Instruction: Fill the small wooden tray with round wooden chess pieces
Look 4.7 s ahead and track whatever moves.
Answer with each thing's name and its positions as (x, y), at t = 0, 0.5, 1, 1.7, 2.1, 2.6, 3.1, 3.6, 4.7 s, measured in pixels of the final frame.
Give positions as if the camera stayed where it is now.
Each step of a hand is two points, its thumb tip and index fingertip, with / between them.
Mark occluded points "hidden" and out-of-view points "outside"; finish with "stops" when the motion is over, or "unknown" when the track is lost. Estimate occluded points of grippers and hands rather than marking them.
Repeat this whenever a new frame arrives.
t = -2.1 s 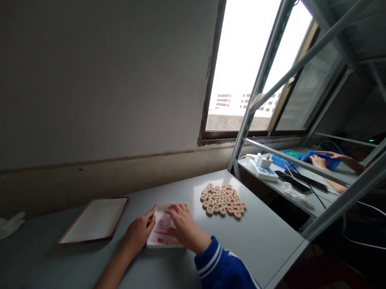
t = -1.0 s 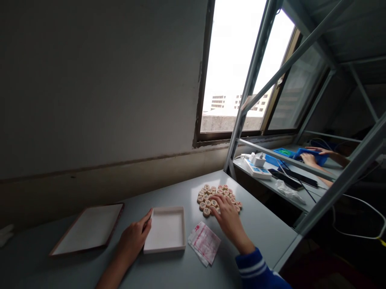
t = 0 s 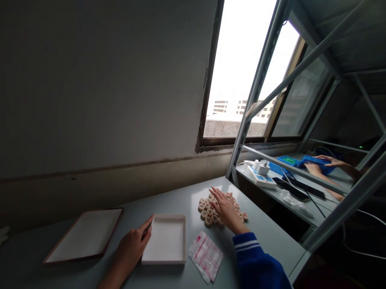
folded pink-printed plastic sheet: (206, 256) (201, 255) (228, 273) (164, 247) (160, 243) (166, 250) stops
round wooden chess piece: hidden hidden hidden hidden hidden hidden (209, 224) (173, 224) (156, 227)
left hand: (149, 228)/(153, 216) (141, 227)/(144, 217) (133, 255)/(139, 243) (155, 235)/(155, 222) (162, 239)/(161, 232) (159, 232)/(160, 226) (151, 222)/(156, 215) (155, 221)/(161, 219) (157, 227)/(157, 223)
right hand: (211, 203)/(209, 193) (208, 252)/(200, 233) (230, 257)/(224, 257) (165, 233)/(164, 224) (161, 236)/(162, 218) (190, 217)/(188, 215) (211, 226)/(208, 221) (174, 224)/(173, 219) (183, 217)/(184, 214)

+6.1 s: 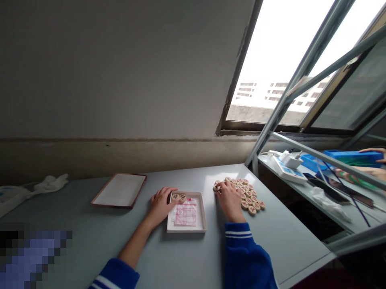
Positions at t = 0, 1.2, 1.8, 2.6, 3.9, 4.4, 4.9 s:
round wooden chess piece: (217, 188) (190, 196) stops
round wooden chess piece: hidden hidden (212, 191) (197, 195) stops
round wooden chess piece: hidden hidden hidden hidden hidden (222, 196) (202, 193)
left hand: (175, 198)/(177, 191) (172, 194)/(175, 185) (170, 195)/(170, 184) (175, 196)/(172, 205) (175, 194)/(173, 202) (180, 200)/(173, 208) (177, 195)/(173, 207)
right hand: (219, 190)/(218, 187) (201, 193)/(198, 193) (213, 188)/(212, 187) (206, 192)/(208, 194) (180, 204)/(177, 202) (221, 196)/(223, 192) (200, 195)/(199, 188)

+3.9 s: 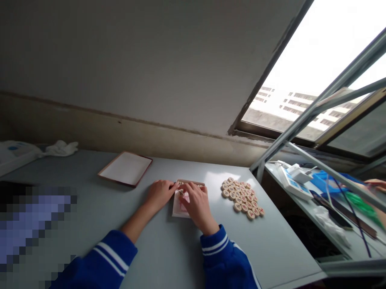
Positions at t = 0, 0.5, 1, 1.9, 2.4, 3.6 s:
round wooden chess piece: hidden (223, 194) (205, 188) (187, 193) stops
round wooden chess piece: hidden hidden hidden (210, 189) (194, 194) (194, 194)
right hand: (182, 194)/(179, 190) (223, 194)/(226, 191) (204, 189)/(204, 183) (210, 191)/(209, 187) (195, 196)/(196, 191) (217, 190)/(217, 187)

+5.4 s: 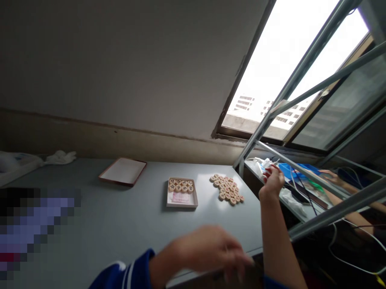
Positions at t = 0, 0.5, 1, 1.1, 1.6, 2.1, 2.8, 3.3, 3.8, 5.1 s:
round wooden chess piece: hidden hidden hidden hidden (219, 193) (172, 179) (173, 180) (173, 174) stops
round wooden chess piece: hidden hidden hidden hidden hidden hidden hidden hidden (214, 183) (180, 180)
left hand: (221, 217)/(221, 231) (147, 161)/(149, 166) (149, 165)/(152, 173) (159, 176)/(159, 186) (169, 187)/(167, 194) (168, 186)/(166, 193) (169, 185)/(165, 194) (169, 185)/(165, 194) (169, 184)/(165, 193) (170, 188)/(164, 196)

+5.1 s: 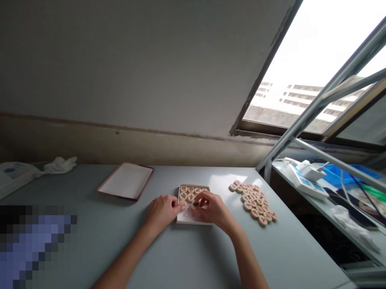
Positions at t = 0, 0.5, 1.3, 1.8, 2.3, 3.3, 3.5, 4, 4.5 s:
small square tray: (194, 205) (194, 205) (189, 192) (189, 190) (193, 196) stops
round wooden chess piece: hidden hidden (220, 194) (198, 192) (201, 197) stops
round wooden chess piece: hidden hidden hidden hidden hidden hidden (237, 190) (227, 192) (207, 197)
left hand: (182, 201)/(175, 211) (183, 201)/(175, 212) (176, 194)/(174, 203) (178, 196)/(175, 198) (180, 200)/(178, 203) stops
right hand: (197, 208)/(196, 205) (193, 209)/(191, 208) (220, 191)/(220, 191) (199, 195)/(196, 191) (203, 200)/(199, 195) (240, 192)/(236, 186) (239, 192)/(235, 188) (226, 191)/(225, 187) (207, 199)/(205, 195)

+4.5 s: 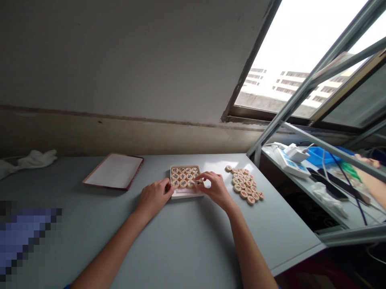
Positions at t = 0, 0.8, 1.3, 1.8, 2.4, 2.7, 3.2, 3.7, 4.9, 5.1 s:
round wooden chess piece: (229, 169) (220, 173) (215, 176) (177, 189) stops
round wooden chess piece: hidden hidden hidden hidden hidden hidden hidden (233, 181) (212, 178) (209, 177)
right hand: (198, 184)/(196, 181) (223, 174)/(225, 165) (216, 173)/(215, 174) (182, 192)/(177, 186) (181, 190)/(177, 192) (182, 190)/(180, 189) (234, 179)/(236, 176) (234, 181)/(236, 181) (213, 177)/(213, 179) (210, 176)/(210, 178)

